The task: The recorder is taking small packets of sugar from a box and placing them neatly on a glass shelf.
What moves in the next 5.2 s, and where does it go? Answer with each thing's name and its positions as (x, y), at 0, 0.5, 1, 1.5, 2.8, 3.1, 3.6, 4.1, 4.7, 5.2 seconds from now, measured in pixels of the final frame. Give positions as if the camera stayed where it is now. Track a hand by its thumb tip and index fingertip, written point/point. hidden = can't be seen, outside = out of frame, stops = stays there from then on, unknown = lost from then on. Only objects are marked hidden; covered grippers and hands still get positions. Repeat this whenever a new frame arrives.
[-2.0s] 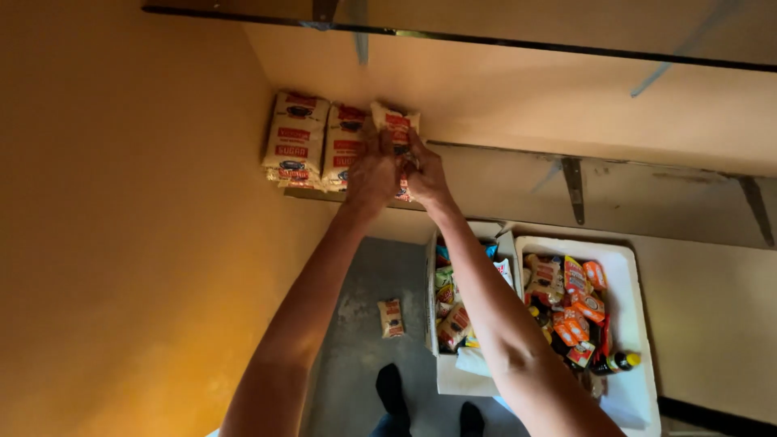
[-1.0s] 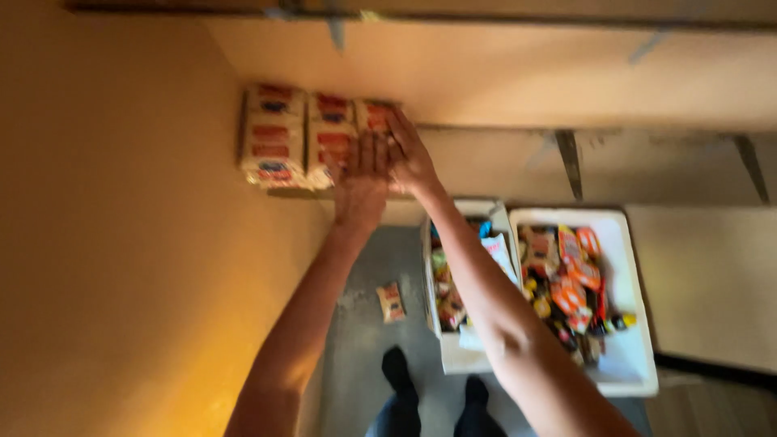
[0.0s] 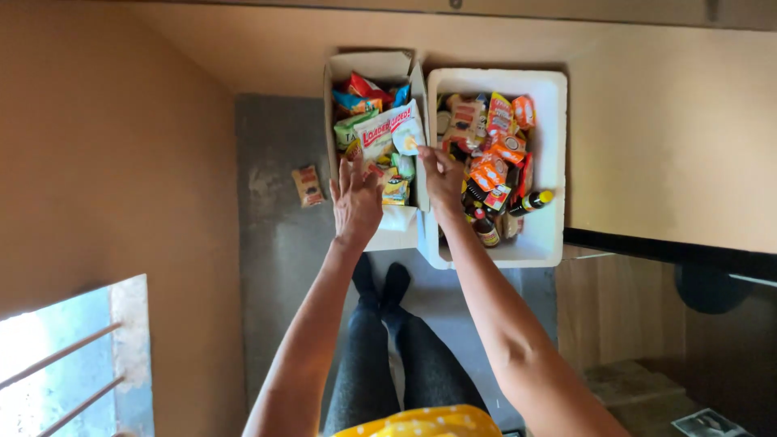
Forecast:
brown sugar packet with red label: (379, 176) (373, 186) (376, 200) (379, 192) (411, 188) (394, 148) (386, 149) (410, 145) (408, 127) (439, 88)
left hand: (382, 189)/(375, 175) (371, 192)/(361, 174) (371, 204)/(353, 185) (382, 188)/(363, 178) (419, 190)/(420, 173) (408, 171)/(393, 141) (404, 184)/(389, 136) (393, 144)/(396, 126) (409, 134)/(392, 98) (384, 107)/(388, 61)
right hand: (424, 151)/(418, 149) (397, 182)/(399, 174) (383, 192)/(390, 185) (398, 175)/(398, 172) (435, 138)/(424, 138) (418, 170)/(406, 151) (413, 162)/(425, 120) (430, 174)/(410, 141) (429, 145)/(424, 109) (455, 89)/(443, 64)

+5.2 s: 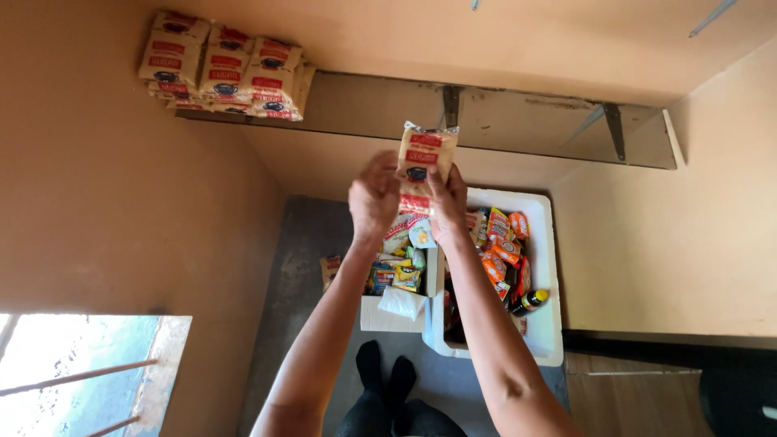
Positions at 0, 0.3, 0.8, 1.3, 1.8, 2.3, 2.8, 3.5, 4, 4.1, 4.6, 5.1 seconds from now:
brown sugar packet with red label: (424, 168) (423, 173) (359, 158) (251, 83) (196, 45) (178, 50) (174, 44) (183, 94) stops
white sugar packet with red label: (402, 303) (402, 303) (402, 303) (402, 303) (402, 303) (402, 303) (402, 303) (402, 303) (402, 303) (402, 303) (404, 304) (407, 286)
left hand: (392, 178)/(396, 154) (416, 183)/(416, 171) (353, 172)/(325, 136) (255, 109)/(240, 67) (199, 72)/(186, 26) (176, 61)/(163, 19) (198, 79)/(179, 45) (388, 140)/(378, 107) (400, 245)/(395, 229) (395, 256)/(389, 243) (395, 307)/(391, 301) (391, 297)/(382, 286)
right hand: (432, 167)/(427, 158) (435, 172)/(427, 161) (372, 169)/(383, 131) (281, 110)/(288, 63) (235, 79)/(233, 30) (216, 72)/(216, 32) (215, 66)/(211, 47) (399, 133)/(393, 112) (442, 242)/(436, 244) (438, 251)/(434, 251) (405, 314)/(407, 293) (412, 296)/(407, 284)

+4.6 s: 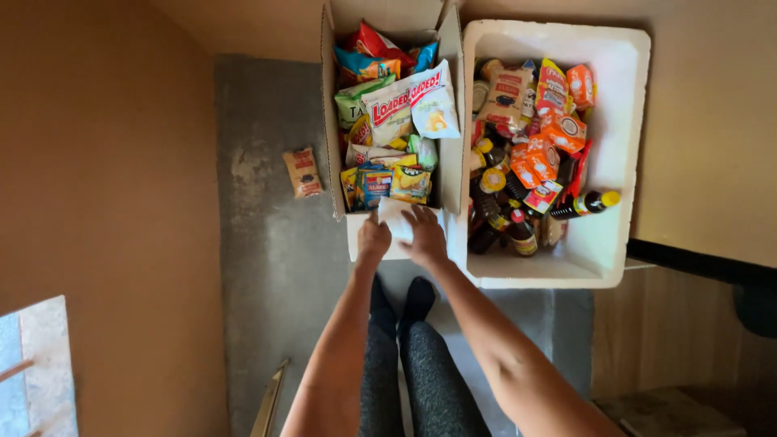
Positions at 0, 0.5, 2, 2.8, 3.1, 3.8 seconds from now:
white sugar packet with red label: (397, 220) (401, 206) (477, 310) (461, 298) (482, 263) (496, 372)
left hand: (384, 222)/(379, 210) (377, 217)/(363, 199) (470, 267)/(456, 213) (387, 148)/(408, 137) (419, 141)/(412, 96) (453, 240)/(429, 161)
right hand: (399, 239)/(401, 208) (408, 219)/(402, 198) (537, 111)/(511, 103) (482, 159)/(457, 85) (481, 142)/(470, 99) (576, 143)/(546, 79)

